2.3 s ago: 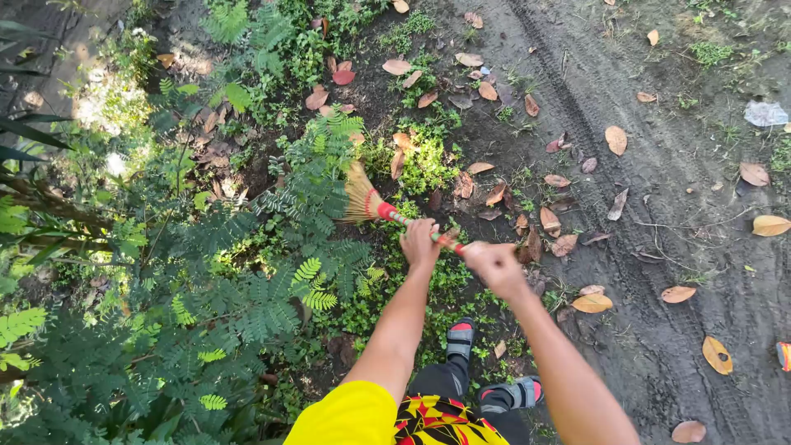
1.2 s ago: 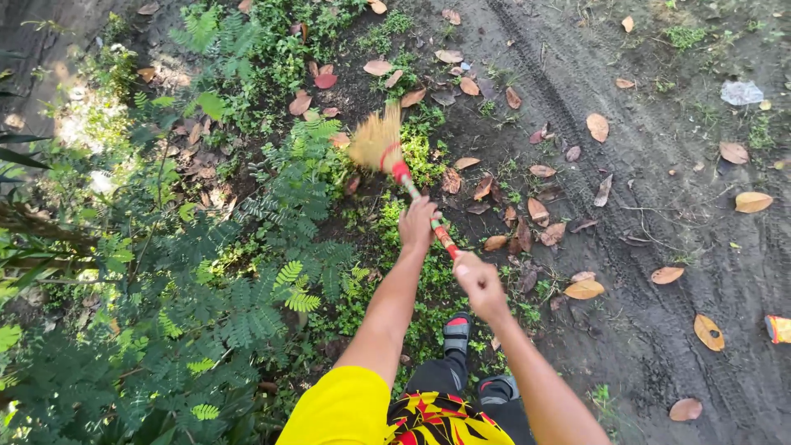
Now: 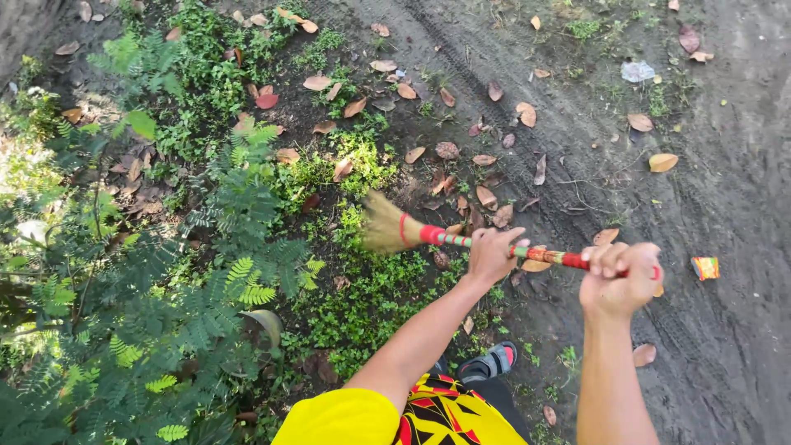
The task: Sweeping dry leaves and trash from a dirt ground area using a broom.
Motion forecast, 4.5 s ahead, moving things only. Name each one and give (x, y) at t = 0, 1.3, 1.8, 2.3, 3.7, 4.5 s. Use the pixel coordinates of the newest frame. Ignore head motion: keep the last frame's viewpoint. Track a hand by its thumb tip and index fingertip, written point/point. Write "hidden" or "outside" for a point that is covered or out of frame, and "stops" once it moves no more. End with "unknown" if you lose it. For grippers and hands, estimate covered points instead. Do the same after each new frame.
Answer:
straw broom with red patterned handle: (467, 242) (583, 292) (601, 318) (604, 279) (466, 291) (467, 279)
left hand: (522, 250)/(523, 233) (598, 313)/(609, 299) (641, 338)/(648, 319) (622, 306)/(632, 288) (495, 317)/(506, 307) (491, 299)/(499, 289)
right hand: (651, 246)/(624, 270) (682, 372)/(676, 389) outside outside/(769, 435) (607, 396)/(569, 406) (522, 411)/(506, 420)

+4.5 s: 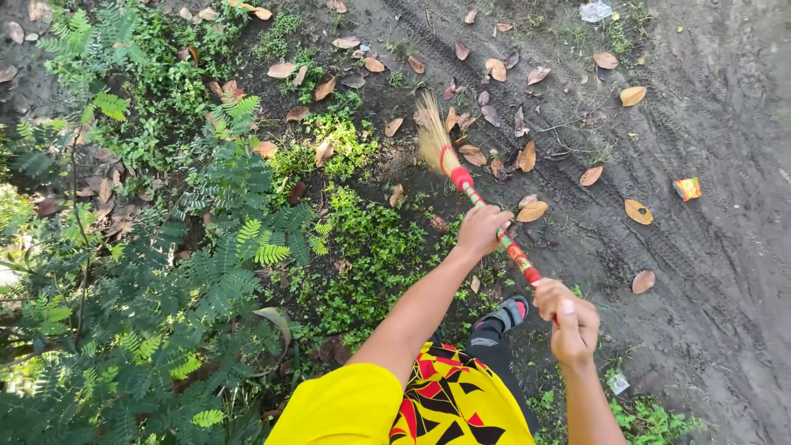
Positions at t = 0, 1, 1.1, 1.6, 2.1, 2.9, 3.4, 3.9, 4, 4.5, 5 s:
straw broom with red patterned handle: (480, 205) (465, 215) (468, 209) (464, 218) (493, 190) (551, 247) (565, 268) (611, 308) (619, 300) (626, 303) (579, 240)
left hand: (502, 230)/(509, 217) (483, 245)/(491, 231) (487, 242)/(495, 228) (494, 249)/(497, 239) (520, 221)/(524, 206) (573, 281)/(586, 259) (567, 298)/(576, 287) (615, 342)/(627, 336) (614, 335)/(626, 325) (634, 340)/(656, 322) (573, 275)/(584, 265)
right hand: (563, 301)/(548, 319) (567, 304)/(544, 318) (569, 305)/(546, 319) (631, 280)/(598, 301) (604, 306)/(584, 322) (712, 408)/(674, 415) (652, 396)/(639, 409) outside outside outside (674, 343)/(659, 358)

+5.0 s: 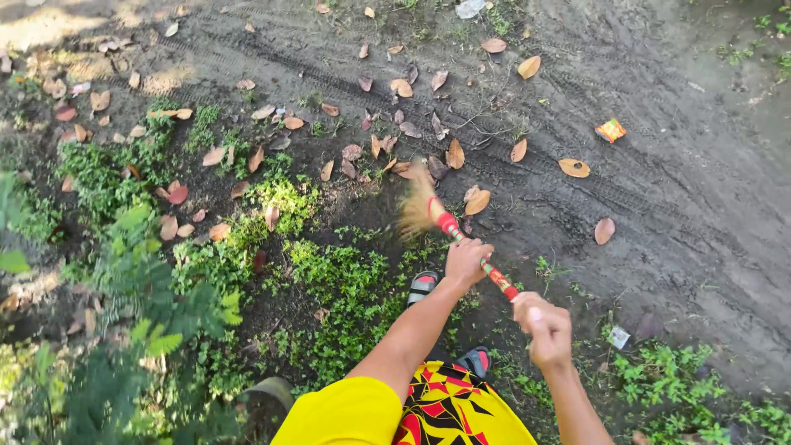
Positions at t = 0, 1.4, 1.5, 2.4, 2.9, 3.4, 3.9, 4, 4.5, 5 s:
straw broom with red patterned handle: (460, 237) (503, 163) (513, 169) (573, 200) (680, 239) (721, 216) (786, 258) (751, 231) outside (742, 184)
tan-orange leaf: (477, 203) (421, 30) (420, 27) hidden hidden hidden hidden hidden hidden hidden
left hand: (486, 266)/(491, 254) (511, 228)/(523, 223) (513, 234)/(531, 227) (571, 257)/(596, 253) (631, 282)/(650, 286) (678, 270)/(723, 267) (736, 299)/(755, 299) (701, 279)/(724, 280) (739, 259)/(783, 256) (702, 252)/(733, 251)
right hand: (532, 312)/(531, 329) (529, 267)/(516, 274) (504, 247)/(500, 258) (651, 318)/(612, 319) (700, 293)/(681, 306) outside outside outside outside outside/(777, 285)

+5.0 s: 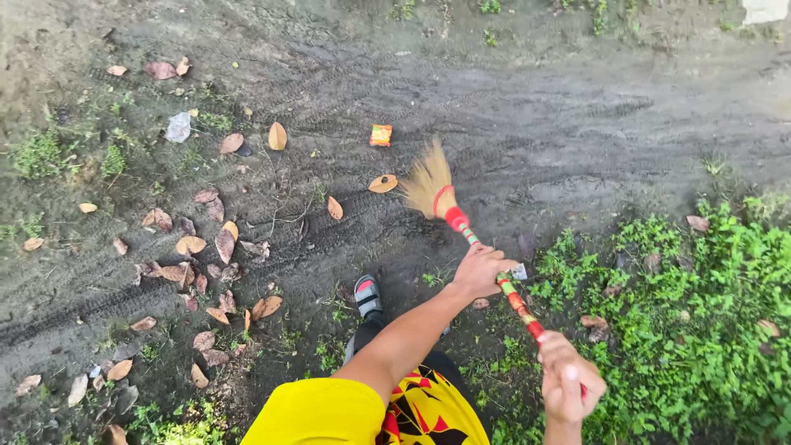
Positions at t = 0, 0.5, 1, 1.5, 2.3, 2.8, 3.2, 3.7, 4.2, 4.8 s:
straw broom with red patterned handle: (475, 242) (471, 246) (426, 226) (395, 227) (420, 219) (442, 222) (429, 245) (415, 265) (430, 253) (275, 271)
pinkish oval leaf: (438, 211) (438, 211) (438, 211) (438, 211) (438, 211) (438, 211) (438, 211) (355, 216) hidden hidden
left hand: (500, 285)/(515, 270) (491, 272)/(494, 269) (467, 261)/(468, 248) (429, 255)/(431, 249) (454, 245)/(456, 235) (484, 262)/(494, 240) (460, 270)/(462, 264) (455, 286)/(451, 277) (460, 272)/(459, 263) (327, 285)/(324, 278)
right hand: (571, 368)/(553, 375) (475, 327)/(484, 340) (528, 327)/(523, 344) (440, 297)/(444, 306) (444, 289)/(445, 300) (604, 340)/(563, 344) (515, 312)/(507, 321) (579, 311)/(556, 326) (533, 359)/(530, 364) (328, 340)/(338, 348)

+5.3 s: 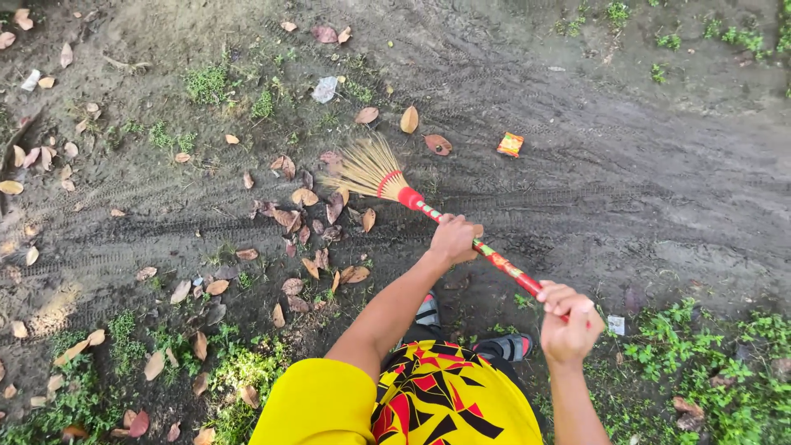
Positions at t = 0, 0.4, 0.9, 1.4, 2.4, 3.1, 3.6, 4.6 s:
straw broom with red patterned handle: (436, 216) (465, 210) (397, 202) (520, 180) (628, 59) (470, 79) (519, 13) outside
orange snack wrapper: (510, 145) (510, 145) (510, 145) (510, 145) (510, 145) (386, 60) (269, 194) (269, 194)
broad yellow-orange leaf: (409, 120) (409, 120) (409, 120) (409, 120) (409, 120) (409, 120) (409, 120) outside
left hand: (473, 251)/(473, 241) (488, 243)/(489, 235) (439, 235)/(442, 222) (534, 214)/(533, 211) (641, 116)/(646, 107) (490, 131)/(492, 125) (542, 79)/(542, 71) (478, 21)/(481, 12)
right hand: (586, 301)/(560, 313) (495, 296)/(499, 305) (524, 279)/(508, 294) (535, 258)/(539, 268) (735, 123)/(715, 149) (582, 94)/(569, 119) outside/(593, 23) outside

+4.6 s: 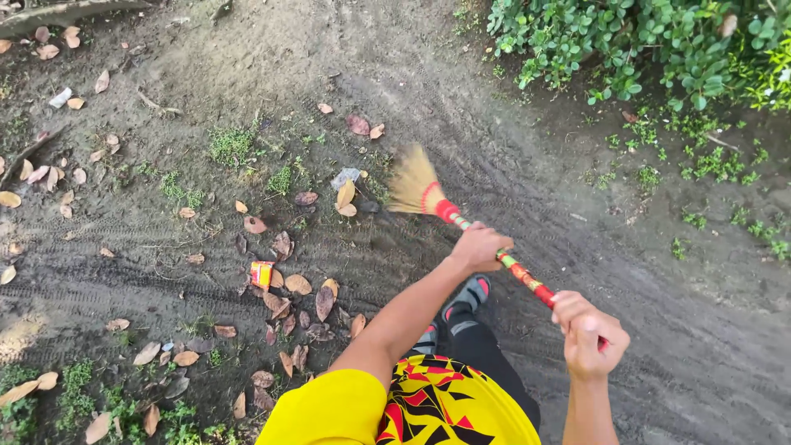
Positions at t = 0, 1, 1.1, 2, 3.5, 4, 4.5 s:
straw broom with red patterned handle: (468, 227) (438, 134) (463, 111) (382, 35) outside outside outside
crumpled clear plastic piece: (345, 178) (366, 114) (346, 177) stops
left hand: (499, 262)/(503, 254) (469, 168)/(466, 162) (497, 150)/(494, 143) (428, 82)/(431, 71) (397, 21)/outside outside outside
right hand: (591, 317)/(577, 337) (549, 125)/(549, 148) (577, 94)/(576, 119) outside/(460, 19) outside outside outside

